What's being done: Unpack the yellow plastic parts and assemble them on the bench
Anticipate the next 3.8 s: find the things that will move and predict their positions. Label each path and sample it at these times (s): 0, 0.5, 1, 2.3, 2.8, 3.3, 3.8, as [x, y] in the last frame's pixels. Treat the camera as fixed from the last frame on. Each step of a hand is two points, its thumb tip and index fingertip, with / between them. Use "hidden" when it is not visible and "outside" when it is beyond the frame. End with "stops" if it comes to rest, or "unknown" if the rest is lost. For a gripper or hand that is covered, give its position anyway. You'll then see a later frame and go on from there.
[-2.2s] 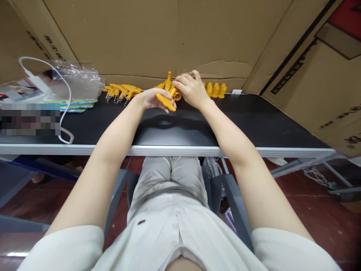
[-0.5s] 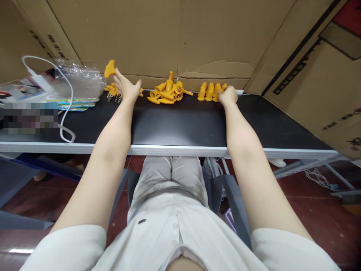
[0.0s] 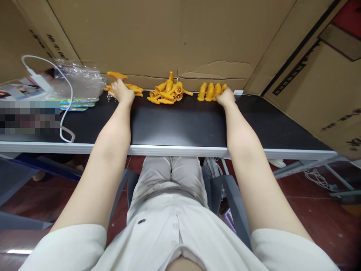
yellow corkscrew T-handle: [117, 77] [125, 88] [127, 90] hidden hidden hidden hidden
yellow corkscrew T-handle: hidden hidden hidden [181, 70] [162, 76] [167, 85] [174, 93]
yellow plastic corkscrew sleeve: hidden hidden hidden [193, 68] [179, 79] [186, 88] [211, 69]
left hand: [130, 90]/[128, 92] [145, 91]/[138, 100] [141, 101]/[143, 97] [173, 91]/[173, 70] [165, 85]/[167, 75] [167, 92]/[170, 84] [174, 97]/[175, 100]
right hand: [216, 97]/[221, 88] [222, 93]/[222, 89] [217, 79]/[213, 78] [186, 72]/[189, 77] [178, 70]/[183, 73] [184, 90]/[183, 86] [207, 74]/[209, 69]

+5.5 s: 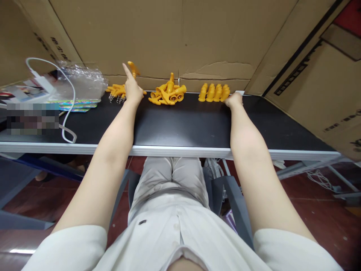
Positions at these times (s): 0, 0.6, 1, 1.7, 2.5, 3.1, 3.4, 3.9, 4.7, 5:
yellow corkscrew T-handle: [133, 70] [129, 75] [127, 79] [124, 89] [116, 97] stops
yellow corkscrew T-handle: hidden hidden hidden hidden [162, 88] [167, 88] [172, 94] [169, 92] [171, 92] [174, 93]
yellow plastic corkscrew sleeve: hidden hidden hidden [180, 90] [177, 88] [183, 85] [187, 89] [187, 90] [188, 91] [189, 86]
left hand: [138, 85]/[124, 65] [136, 87]/[136, 79] [137, 87]/[131, 83] [144, 85]/[137, 84] [165, 93]/[168, 88] [169, 89]/[172, 85] [174, 93]/[173, 98] [172, 90]/[171, 96] [172, 94]/[170, 93] [178, 96]/[173, 98]

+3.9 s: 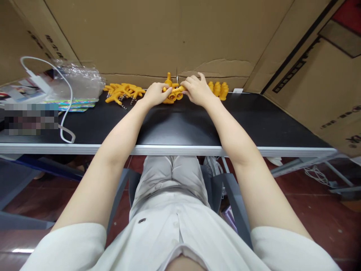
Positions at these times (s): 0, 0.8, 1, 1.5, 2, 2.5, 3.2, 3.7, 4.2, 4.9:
yellow corkscrew T-handle: [168, 90] [170, 91] [172, 92] [163, 84] [131, 78] [128, 84] [131, 88] [130, 91] [130, 91] hidden
yellow plastic corkscrew sleeve: [186, 88] [186, 90] [188, 84] [215, 76] [203, 96] [202, 97] [202, 97] [202, 96] [202, 97] hidden
left hand: [171, 89]/[169, 95] [170, 93]/[169, 92] [177, 95]/[172, 96] [167, 88]/[166, 87] [148, 93]/[139, 78] [142, 94]/[137, 89] [158, 97]/[157, 79] [170, 102]/[172, 97] unknown
right hand: [180, 88]/[178, 87] [186, 89]/[180, 87] [190, 81]/[180, 81] [210, 74]/[212, 71] [201, 96]/[205, 92] [205, 94]/[207, 89] [206, 91]/[205, 89] [204, 89]/[204, 89] [204, 89]/[202, 89] [183, 91]/[179, 86]

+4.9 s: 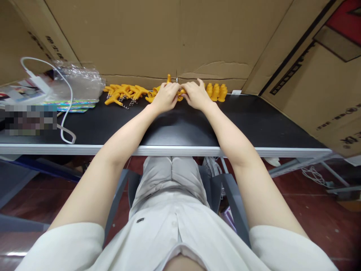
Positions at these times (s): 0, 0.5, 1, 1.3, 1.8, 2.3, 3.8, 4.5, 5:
yellow corkscrew T-handle: [171, 93] [170, 91] [170, 92] [170, 91] [170, 92] [169, 95] [172, 98] [164, 100] [166, 97]
left hand: [176, 97]/[180, 93] [172, 92]/[175, 90] [169, 95]/[175, 94] [168, 92]/[173, 87] [169, 96]/[171, 86] [170, 100]/[169, 95] [181, 94]/[178, 106] [170, 99]/[167, 103] [173, 94]/[170, 98]
right hand: [182, 92]/[178, 88] [181, 94]/[179, 93] [182, 97]/[179, 96] [182, 96]/[179, 91] [181, 94]/[178, 93] [182, 91]/[177, 94] [183, 80]/[177, 85] [177, 91]/[169, 92] [182, 88]/[176, 85]

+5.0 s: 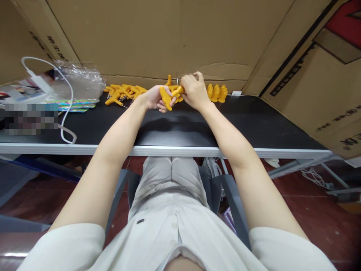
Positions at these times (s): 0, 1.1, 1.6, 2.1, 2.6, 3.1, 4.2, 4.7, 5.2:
yellow corkscrew T-handle: [166, 98] [163, 99] [153, 84] [117, 67] [118, 74] [124, 89] hidden hidden hidden
yellow plastic corkscrew sleeve: [182, 90] [184, 87] [227, 73] [215, 99] [208, 99] hidden hidden hidden hidden
yellow corkscrew T-handle: hidden hidden [168, 83] [168, 83] [168, 83] [168, 83] [168, 83] [166, 84] [166, 59]
yellow plastic corkscrew sleeve: hidden hidden hidden [157, 92] [157, 92] [157, 92] [157, 92] [158, 92] [162, 79]
left hand: [173, 95]/[171, 98] [172, 96]/[169, 99] [159, 88]/[160, 84] [144, 81]/[144, 83] [137, 83]/[128, 84] [138, 98]/[132, 90] [151, 96]/[155, 89] [156, 99]/[158, 91] [168, 88]/[166, 82]
right hand: [182, 89]/[176, 86] [183, 89]/[178, 87] [223, 74]/[225, 72] [216, 95]/[220, 91] [208, 99]/[213, 93] unknown

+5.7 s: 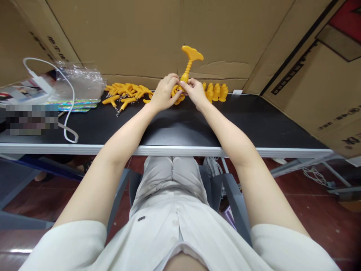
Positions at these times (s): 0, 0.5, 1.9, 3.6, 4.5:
yellow corkscrew T-handle: [192, 55] [168, 82] [170, 103] [125, 85] hidden
yellow plastic corkscrew sleeve: [183, 81] [185, 88] [184, 98] [217, 99] [216, 100]
yellow corkscrew with sleeve: hidden hidden hidden [153, 99] [156, 86]
left hand: [181, 92]/[182, 86] [168, 91]/[173, 80] [170, 110]/[167, 110] [138, 92]/[131, 85] [165, 89]/[153, 88]
right hand: [176, 78]/[177, 85] [186, 92]/[181, 87] [182, 99]/[178, 96] [213, 94]/[219, 90] [214, 82]/[213, 81]

